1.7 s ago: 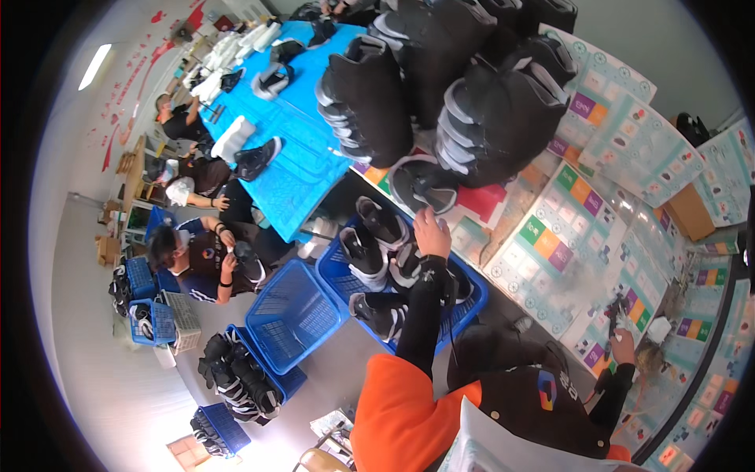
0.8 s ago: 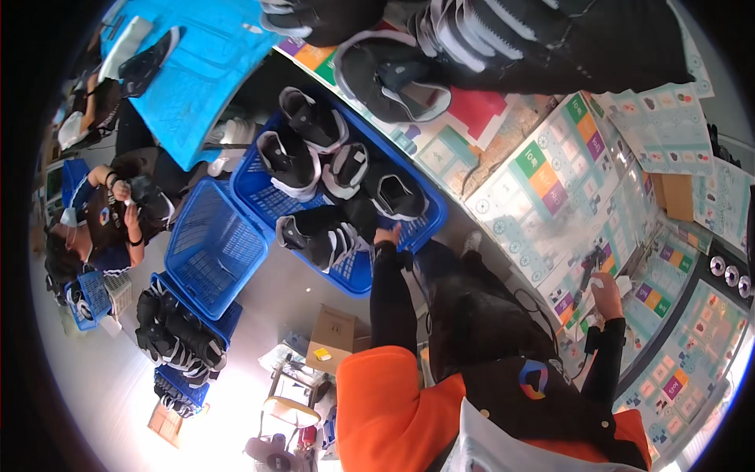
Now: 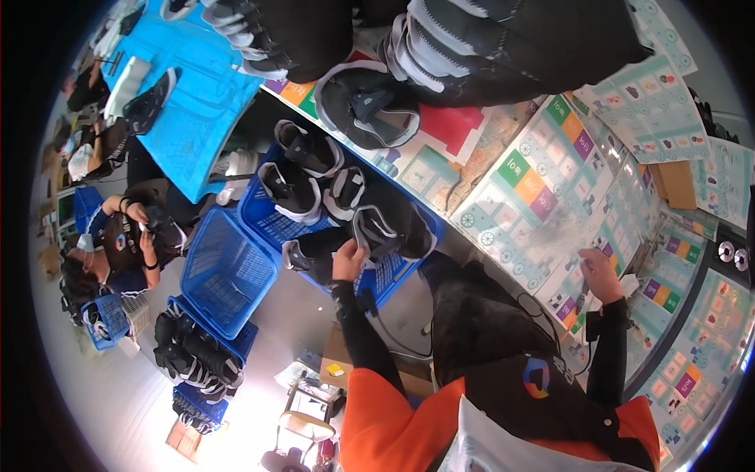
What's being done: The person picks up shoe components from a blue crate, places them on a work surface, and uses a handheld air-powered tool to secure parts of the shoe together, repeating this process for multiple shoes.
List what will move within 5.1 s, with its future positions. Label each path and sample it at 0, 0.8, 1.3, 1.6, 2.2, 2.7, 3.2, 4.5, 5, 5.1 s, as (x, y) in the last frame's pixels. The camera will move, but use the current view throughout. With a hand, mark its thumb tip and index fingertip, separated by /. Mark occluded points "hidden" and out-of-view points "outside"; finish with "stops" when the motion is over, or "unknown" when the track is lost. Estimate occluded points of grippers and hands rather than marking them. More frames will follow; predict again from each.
black and grey shoe upper: (380, 230) (551, 258) (536, 259) (540, 252) (583, 235) (572, 241) (531, 215) (528, 214) (547, 227) (545, 228)
left hand: (362, 247)/(365, 244) (554, 244)/(555, 221) (540, 243)/(535, 236) (544, 217)/(533, 218) (565, 197)/(561, 195) (558, 208)/(550, 203) (528, 185)/(523, 185) (532, 192)/(516, 180) (580, 195)/(563, 165) (585, 199)/(570, 167)
right hand: (587, 264)/(584, 254) (581, 234)/(584, 222) (564, 249)/(563, 244) (570, 233)/(565, 233) (617, 227)/(618, 216) (564, 267)/(555, 262) (573, 273)/(586, 267) (581, 283)/(580, 275) stops

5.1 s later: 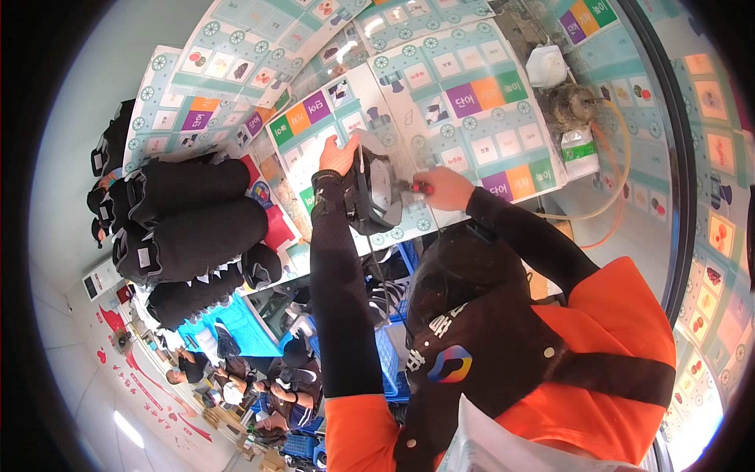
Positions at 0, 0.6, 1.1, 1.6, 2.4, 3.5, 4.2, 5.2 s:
black and grey shoe upper: (373, 189) (377, 196) (375, 188) (383, 191) (383, 192) (356, 192) (357, 197) (357, 200)
red-handled air tool with hose: (415, 186) (427, 209) (407, 230) (416, 248) (417, 249) (375, 224) (366, 244) (354, 245)
left hand: (355, 136)/(330, 134) (352, 151)/(347, 153) (351, 170)/(349, 169) (368, 178)/(364, 172) (366, 181)/(363, 178) (349, 227)/(345, 229) (353, 238)/(350, 242) (354, 243)/(353, 238)
right hand: (429, 194)/(418, 188) (440, 213)/(433, 207) (432, 186)/(427, 180) (436, 198)/(432, 193) (437, 197)/(429, 189) (412, 184)/(409, 180) (414, 207)/(412, 201) (418, 202)/(414, 198)

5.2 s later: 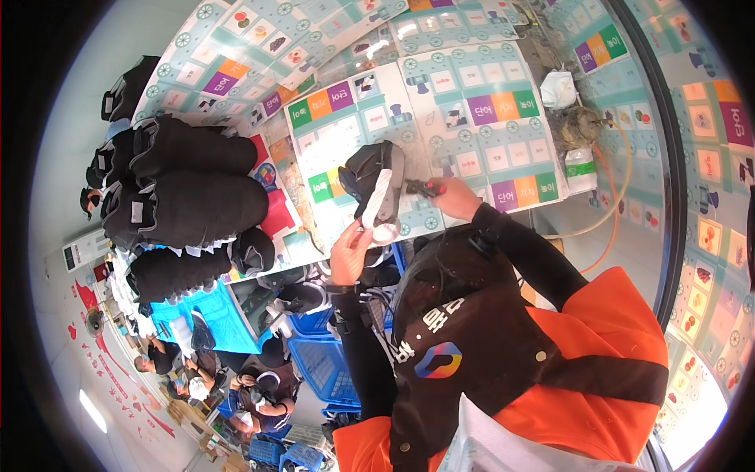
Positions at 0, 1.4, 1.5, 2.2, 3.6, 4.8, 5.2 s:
black and grey shoe upper: (374, 186) (325, 213) (328, 213) (382, 189) (389, 153) (348, 131) (393, 147)
red-handled air tool with hose: (422, 189) (471, 156) (473, 158) (442, 176) (462, 174) (486, 159) (467, 153)
left hand: (365, 230)/(363, 225) (310, 198)/(303, 186) (318, 193)/(311, 183) (404, 158)/(397, 152) (422, 150)/(412, 144) (354, 155)/(339, 150) (413, 170)/(402, 167)
right hand: (433, 196)/(429, 193) (478, 175)/(471, 169) (480, 177)/(472, 171) (455, 185)/(447, 182) (473, 180)/(466, 175) (488, 175)/(485, 168) (477, 167)/(473, 164)

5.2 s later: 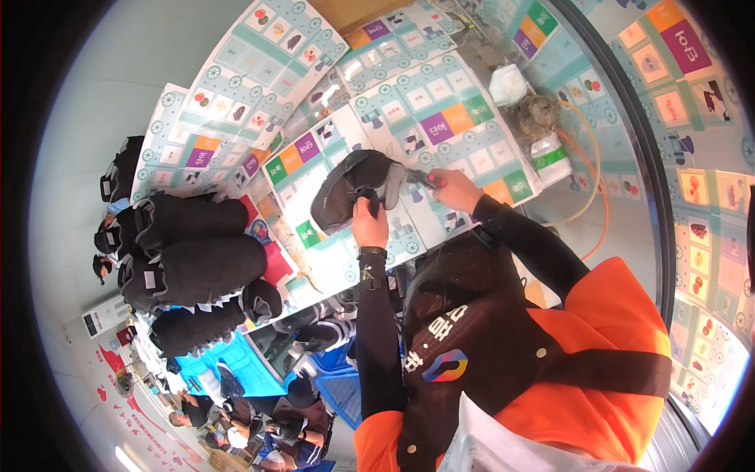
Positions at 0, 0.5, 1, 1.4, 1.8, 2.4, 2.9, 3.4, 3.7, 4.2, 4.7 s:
black and grey shoe upper: (356, 189) (357, 196) (358, 196) (346, 193) (358, 214) (360, 215) (353, 209) (352, 202) (351, 206) (344, 209) (340, 209)
red-handled air tool with hose: (421, 178) (412, 194) (414, 197) (418, 190) (458, 146) (460, 156) (455, 152) (423, 184) (428, 185) (440, 168) (444, 174)
left hand: (380, 205)/(369, 205) (385, 214)/(374, 211) (385, 214)/(374, 212) (355, 215)/(346, 212) (328, 249)/(317, 236) (318, 257)/(315, 247) (319, 234)/(320, 236) (329, 218)/(329, 221) (325, 223)/(326, 225) (307, 233)/(306, 227) (299, 232)/(299, 224)
right hand: (434, 188)/(431, 186) (427, 198)/(423, 194) (429, 204)/(427, 203) (433, 199)/(433, 199) (447, 166)/(456, 146) (410, 172)/(411, 176) (454, 166)/(455, 151) (428, 201)/(421, 191) (440, 198)/(433, 190) (446, 186)/(438, 176) (453, 186)/(442, 177)

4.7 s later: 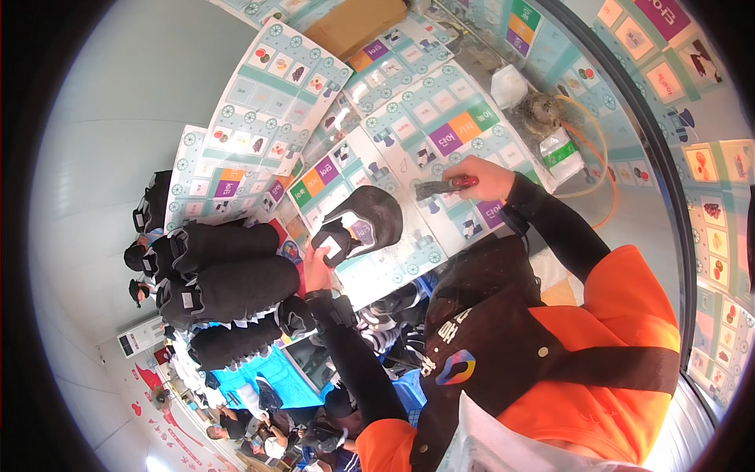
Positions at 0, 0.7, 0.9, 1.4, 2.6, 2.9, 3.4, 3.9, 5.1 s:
black and grey shoe upper: (363, 223) (375, 230) (377, 226) (380, 226) (315, 393) (298, 394) stops
red-handled air tool with hose: (445, 185) (438, 207) (442, 199) (444, 186) (429, 215) (437, 224) stops
left hand: (326, 247)/(325, 239) (345, 236)/(343, 231) (345, 235)/(344, 231) (346, 238)/(345, 234) (311, 387)/(314, 388) (317, 363)/(318, 365) (422, 328)/(422, 330) (407, 343)/(409, 340) (426, 349)/(426, 344)
right hand: (463, 194)/(452, 186) (455, 211)/(442, 205) (460, 205)/(451, 197) (461, 196)/(455, 189) (454, 175)/(447, 173) (454, 178)/(448, 174) (390, 204)/(382, 202) (373, 222)/(366, 220) (380, 221)/(367, 215)

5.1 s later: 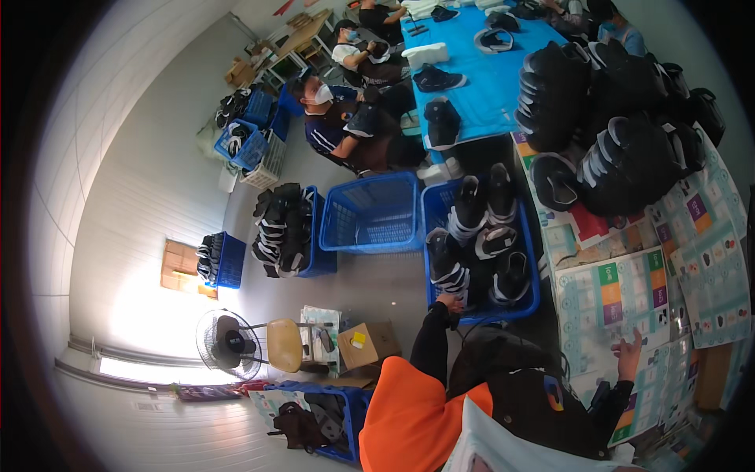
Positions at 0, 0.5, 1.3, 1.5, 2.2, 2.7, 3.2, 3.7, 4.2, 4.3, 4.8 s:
black and grey shoe upper: (511, 278) (511, 278) (511, 278) (515, 276) (508, 273) (508, 250) (576, 319) (594, 342) (572, 334) (572, 336) (548, 323)
left hand: (459, 297)/(463, 298) (446, 298)/(454, 304) (482, 290)/(479, 293) (515, 281)/(503, 284) (506, 275)/(500, 277) (489, 245)/(492, 241) (551, 292)/(549, 295) (590, 332)/(603, 311) (565, 312)/(571, 303) (566, 313)/(572, 303) (535, 285)/(535, 284)
right hand: (622, 342)/(628, 330) (630, 349)/(627, 350) (592, 357)/(590, 360) (596, 387)/(593, 391) (586, 374)/(583, 376) (596, 323)/(592, 324) (594, 298)/(599, 280) (619, 339)/(629, 328) (593, 329)/(606, 320) (596, 331)/(608, 320) (581, 356)/(609, 339)

